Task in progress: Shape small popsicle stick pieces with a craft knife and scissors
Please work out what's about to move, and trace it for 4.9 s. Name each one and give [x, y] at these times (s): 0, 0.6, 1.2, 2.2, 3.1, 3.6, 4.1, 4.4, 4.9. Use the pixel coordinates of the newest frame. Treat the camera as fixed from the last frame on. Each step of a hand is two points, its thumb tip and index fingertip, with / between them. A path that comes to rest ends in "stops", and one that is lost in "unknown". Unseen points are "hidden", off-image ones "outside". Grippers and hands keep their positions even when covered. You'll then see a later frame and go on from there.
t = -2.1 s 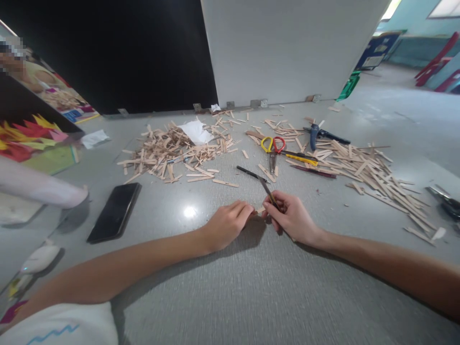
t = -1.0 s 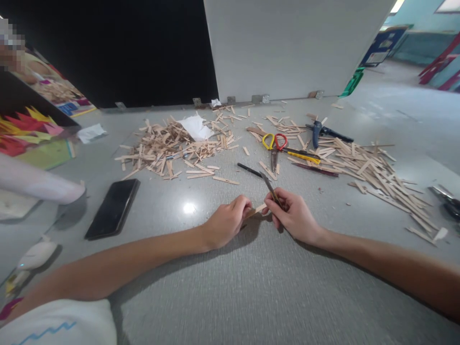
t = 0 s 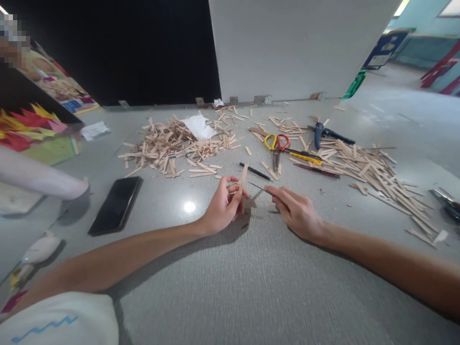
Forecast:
wooden popsicle stick: [244, 178] [230, 178] [234, 179] [247, 202] [247, 213] stops
slim metal craft knife: [269, 192] [268, 193] [268, 193] [268, 202] [265, 205] stops
left hand: [248, 191]/[240, 183] [239, 184]/[234, 191] [240, 180]/[237, 187] [247, 187]/[243, 186] [252, 193]/[248, 199] stops
right hand: [274, 199]/[261, 191] [272, 201]/[259, 189] [271, 197]/[259, 192] [267, 203]/[256, 198] [265, 207]/[253, 202] [264, 209]/[252, 208] [265, 208]/[254, 204] [264, 211]/[253, 207] [264, 211]/[253, 208]

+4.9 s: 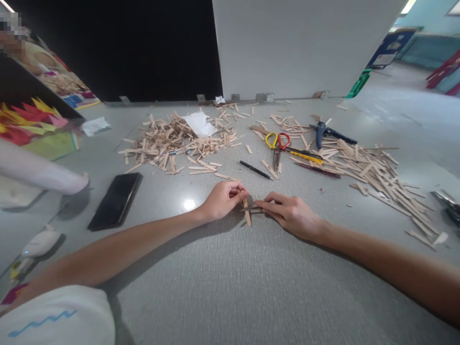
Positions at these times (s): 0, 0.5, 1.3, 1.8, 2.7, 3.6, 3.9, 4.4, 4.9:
wooden popsicle stick: [247, 213] [248, 216] [248, 218] [248, 218] [248, 216] [251, 202] [258, 203] [244, 183] [241, 197]
slim metal craft knife: [264, 206] [265, 208] [261, 208] [262, 211] [265, 207] [273, 208] [277, 217] [274, 186] [266, 194]
left hand: [251, 193]/[245, 200] [252, 197]/[247, 204] [252, 199]/[249, 205] [252, 198]/[249, 205] [252, 197]/[248, 203] [251, 185]/[239, 189] [255, 190]/[242, 192] [251, 191]/[243, 194] [250, 184]/[247, 189]
right hand: [264, 209]/[252, 206] [263, 210]/[253, 209] [263, 212]/[251, 206] [263, 212]/[254, 212] [263, 210]/[254, 207] [263, 209]/[264, 204] [267, 206]/[262, 206] [278, 192]/[267, 185] [271, 199]/[258, 190]

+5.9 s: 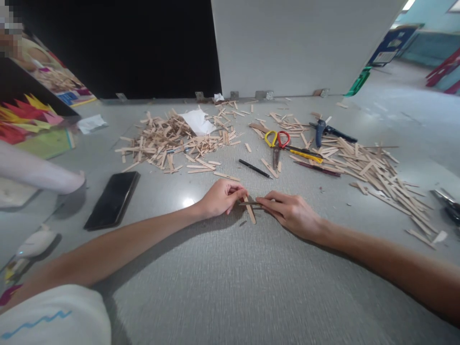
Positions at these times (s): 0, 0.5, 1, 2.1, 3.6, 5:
right hand: [264, 206]/[253, 203] [263, 208]/[253, 204] [262, 211]/[252, 209] [265, 208]/[261, 213] [269, 205]/[264, 209] [261, 212]/[256, 209]

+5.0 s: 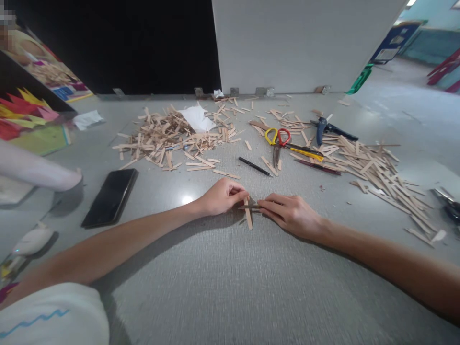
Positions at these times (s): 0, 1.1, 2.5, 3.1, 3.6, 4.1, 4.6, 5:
wooden popsicle stick: [248, 215] [249, 199] [242, 174] [238, 183] [245, 197] [246, 199] [244, 201] [243, 197]
slim metal craft knife: [263, 206] [266, 196] [269, 188] [267, 191] [267, 196] [266, 195] [264, 198] [260, 202]
left hand: [253, 195]/[246, 207] [247, 181]/[244, 191] [244, 174]/[239, 180] [245, 177]/[240, 183] [251, 184]/[246, 190] [253, 182]/[248, 192] [254, 187]/[246, 196] [253, 183]/[245, 197]
right hand: [261, 210]/[255, 207] [268, 199]/[259, 196] [274, 192]/[263, 185] [272, 195]/[260, 189] [271, 197]/[259, 194] [271, 198]/[258, 193] [271, 200]/[256, 196] [274, 204]/[255, 202]

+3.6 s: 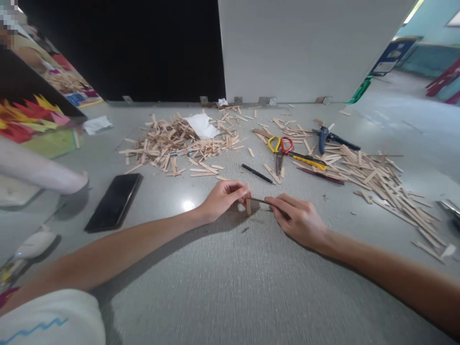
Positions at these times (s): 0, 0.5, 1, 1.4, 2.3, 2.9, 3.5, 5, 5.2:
wooden popsicle stick: [248, 204] [249, 206] [247, 208] [247, 204] [236, 190] [259, 190] [264, 198] [262, 188] [262, 189]
slim metal craft knife: [270, 203] [269, 203] [267, 205] [263, 209] [268, 204] [286, 192] [286, 194] [283, 198] [283, 198]
left hand: [255, 191]/[250, 197] [257, 190]/[251, 199] [258, 194]/[249, 203] [257, 190]/[248, 203] [246, 175]/[240, 183] [252, 207]/[275, 199] [256, 205]/[280, 211] [260, 201]/[263, 192] [260, 201]/[263, 194]
right hand: [274, 205]/[262, 201] [275, 205]/[262, 201] [274, 208]/[259, 203] [277, 211]/[258, 209] [275, 207]/[261, 201] [288, 201]/[281, 182] [287, 201]/[278, 184] [282, 202]/[271, 185] [282, 203]/[270, 184]

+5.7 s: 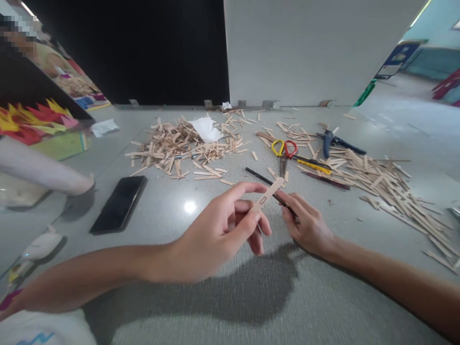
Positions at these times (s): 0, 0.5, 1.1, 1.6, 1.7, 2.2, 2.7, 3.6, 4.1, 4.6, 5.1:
wooden popsicle stick: [267, 196] [271, 199] [283, 238] [279, 233] [279, 232] [278, 227] [294, 164] [341, 231] [348, 243] [352, 255] [359, 255]
slim metal craft knife: [285, 205] [274, 206] [274, 206] [282, 209] stops
scissors with red and yellow handles: [283, 157] [283, 157] [283, 157] [283, 157] [285, 157] [294, 148] [398, 208] [344, 276] [349, 285] [350, 294] [354, 294]
left hand: [267, 209]/[269, 199] [271, 210]/[272, 204] [270, 245]/[270, 257] [268, 238]/[267, 251] [267, 237]/[266, 250] [269, 231]/[267, 239] [279, 167]/[281, 184] [326, 232]/[305, 255] [331, 249]/[318, 275] [331, 256]/[319, 286] [337, 254]/[312, 287]
right hand: [284, 208]/[270, 191] [276, 209]/[265, 201] [281, 203]/[268, 199] [288, 149]/[272, 147] [284, 149]/[271, 150] [291, 147]/[294, 144] [370, 201]/[323, 202] outside/[298, 292] [346, 328]/[292, 264] [332, 302]/[300, 282] [339, 305]/[303, 282]

